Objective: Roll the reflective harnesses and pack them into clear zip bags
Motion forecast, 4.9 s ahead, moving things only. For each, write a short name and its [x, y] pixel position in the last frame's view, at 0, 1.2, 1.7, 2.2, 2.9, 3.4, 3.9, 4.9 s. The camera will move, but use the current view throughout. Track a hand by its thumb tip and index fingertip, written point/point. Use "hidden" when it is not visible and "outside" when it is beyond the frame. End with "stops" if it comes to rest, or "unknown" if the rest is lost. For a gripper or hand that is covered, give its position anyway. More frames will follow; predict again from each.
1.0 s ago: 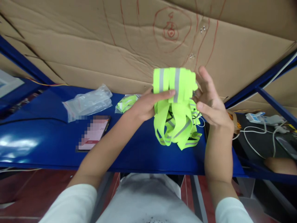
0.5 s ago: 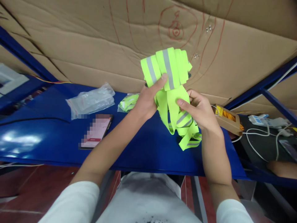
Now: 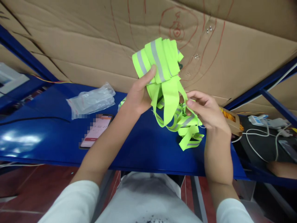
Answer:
neon yellow reflective harness: [162, 76] [188, 109] [181, 115] [176, 106] [183, 97] [166, 91] [175, 97] [187, 123]
left hand: [159, 63]/[173, 66] [188, 123]/[192, 117] [183, 116]/[182, 112] [189, 106]/[187, 101] [184, 108]/[186, 98] [172, 88]/[176, 86] [180, 110]/[182, 84] [89, 103]/[88, 103]
right hand: [184, 103]/[182, 99] [190, 101]/[193, 81] [188, 114]/[179, 104] [182, 114]/[173, 100] [180, 103]/[185, 86] [168, 103]/[162, 86] [180, 101]/[175, 79] [181, 123]/[188, 114]

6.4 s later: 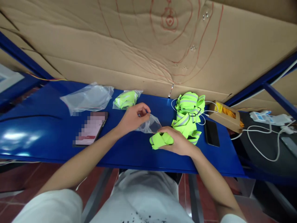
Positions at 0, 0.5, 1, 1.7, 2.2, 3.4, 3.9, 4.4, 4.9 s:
neon yellow reflective harness: [161, 141] [164, 143] [164, 141] [184, 123] [170, 130] [163, 119] [162, 117] [163, 120] [161, 125]
clear zip bag: [149, 124] [145, 120] [148, 126] [148, 121] [145, 126] [141, 123] [140, 125] [139, 124] [144, 137]
left hand: [153, 117]/[151, 115] [150, 137]/[159, 117] [145, 140]/[150, 117] [162, 137]/[162, 109] [167, 142]/[165, 115] [165, 135]/[161, 105] [164, 135]/[161, 104] [163, 131]/[165, 109] [161, 141]/[163, 107]
right hand: [160, 149]/[157, 134] [163, 150]/[161, 132] [162, 144]/[160, 131] [182, 123]/[183, 114] [168, 127]/[172, 119] [163, 129]/[163, 115] [159, 121]/[164, 112] [158, 122]/[165, 115] [159, 124]/[164, 117]

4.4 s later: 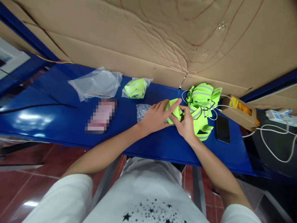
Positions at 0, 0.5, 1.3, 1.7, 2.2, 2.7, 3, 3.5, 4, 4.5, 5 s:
neon yellow reflective harness: [174, 111] [172, 117] [168, 114] [167, 107] [168, 114] [167, 122] [159, 137] [168, 130] [164, 129] [162, 130] [160, 126]
clear zip bag: [150, 114] [157, 128] [157, 130] [158, 126] [161, 131] [158, 133] [158, 135] [166, 129] [163, 126] [161, 127] [160, 123]
left hand: [173, 123]/[178, 101] [171, 134]/[176, 98] [173, 123]/[174, 99] [171, 106]/[166, 95] [172, 113]/[169, 96] [174, 126]/[174, 96] [177, 128]/[175, 97] [175, 112]/[174, 112] [172, 116]/[171, 108] [172, 117]/[170, 113] [168, 106]/[167, 108]
right hand: [170, 114]/[176, 107] [170, 116]/[175, 109] [175, 118]/[173, 115] [178, 116]/[181, 110] [183, 115]/[178, 111] [174, 127]/[172, 109] [164, 138]/[164, 127] [182, 115]/[180, 115] [180, 121]/[181, 120] [177, 120]/[177, 116] [181, 116]/[181, 118]

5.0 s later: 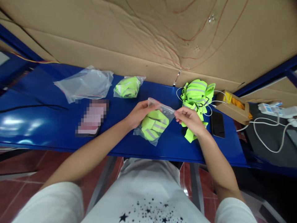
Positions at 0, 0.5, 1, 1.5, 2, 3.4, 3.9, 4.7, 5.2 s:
neon yellow reflective harness: [155, 125] [153, 128] [151, 126] [152, 127] [152, 125] [156, 128] [157, 131] [158, 135] [158, 138]
clear zip bag: [155, 122] [153, 125] [152, 123] [153, 124] [153, 122] [156, 126] [157, 129] [157, 133] [158, 136]
left hand: [161, 105]/[161, 107] [159, 103]/[160, 107] [158, 102]/[160, 109] [159, 103]/[161, 107] [155, 98]/[160, 103] [159, 103]/[163, 109] [162, 108]/[167, 109] [165, 114]/[169, 111] [167, 117]/[171, 113]
right hand: [175, 114]/[175, 116] [172, 121]/[169, 116] [182, 117]/[182, 113] [177, 118]/[176, 117] [173, 118]/[175, 120] [172, 118]/[174, 118] [170, 118]/[173, 120] [169, 119]/[171, 120] [168, 119]/[171, 120]

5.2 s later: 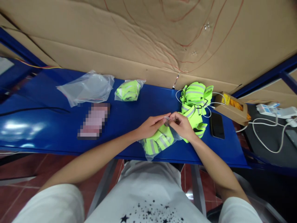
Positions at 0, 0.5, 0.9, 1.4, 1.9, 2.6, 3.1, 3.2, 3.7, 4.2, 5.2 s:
neon yellow reflective harness: [158, 139] [158, 139] [158, 139] [159, 143] [160, 145] [155, 99] stops
clear zip bag: [158, 138] [158, 138] [158, 138] [158, 141] [159, 144] [155, 98] stops
neon yellow reflective harness: [194, 122] [194, 122] [194, 122] [194, 122] [194, 122] [194, 122] [194, 122] [194, 122] [184, 129] [174, 130] [186, 129]
left hand: [167, 119]/[171, 115] [163, 116]/[163, 119] [164, 115]/[164, 116] [165, 117]/[164, 119] [167, 119]/[165, 122] [155, 89]/[149, 73] [105, 100]/[94, 89] [107, 98]/[94, 88] [160, 119]/[161, 112] [163, 128]/[167, 117] [170, 141]/[178, 125]
right hand: [168, 121]/[171, 122] [167, 121]/[167, 121] [167, 119]/[166, 120] [167, 121]/[167, 123] [165, 123]/[166, 124] [185, 109]/[181, 109] [176, 114]/[172, 114] [175, 113]/[173, 114] [181, 127]/[183, 116] [166, 141]/[175, 121] [180, 145]/[178, 128]

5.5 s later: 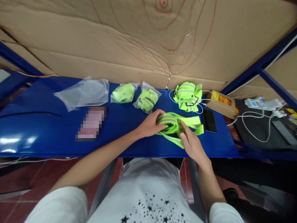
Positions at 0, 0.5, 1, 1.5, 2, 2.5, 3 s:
neon yellow reflective harness: [177, 126] [158, 142] [157, 136] [158, 140] [156, 140] [154, 139] [153, 141]
left hand: [165, 127]/[167, 117] [164, 116]/[169, 128] [161, 111]/[162, 108] [165, 129]/[169, 107] [161, 116]/[162, 111] [164, 115]/[161, 105] [163, 123]/[165, 115]
right hand: [181, 134]/[180, 121] [166, 133]/[164, 111] [177, 109]/[173, 109] [176, 106]/[165, 114] [178, 106]/[166, 114] [166, 120]/[168, 104] [168, 121]/[167, 111]

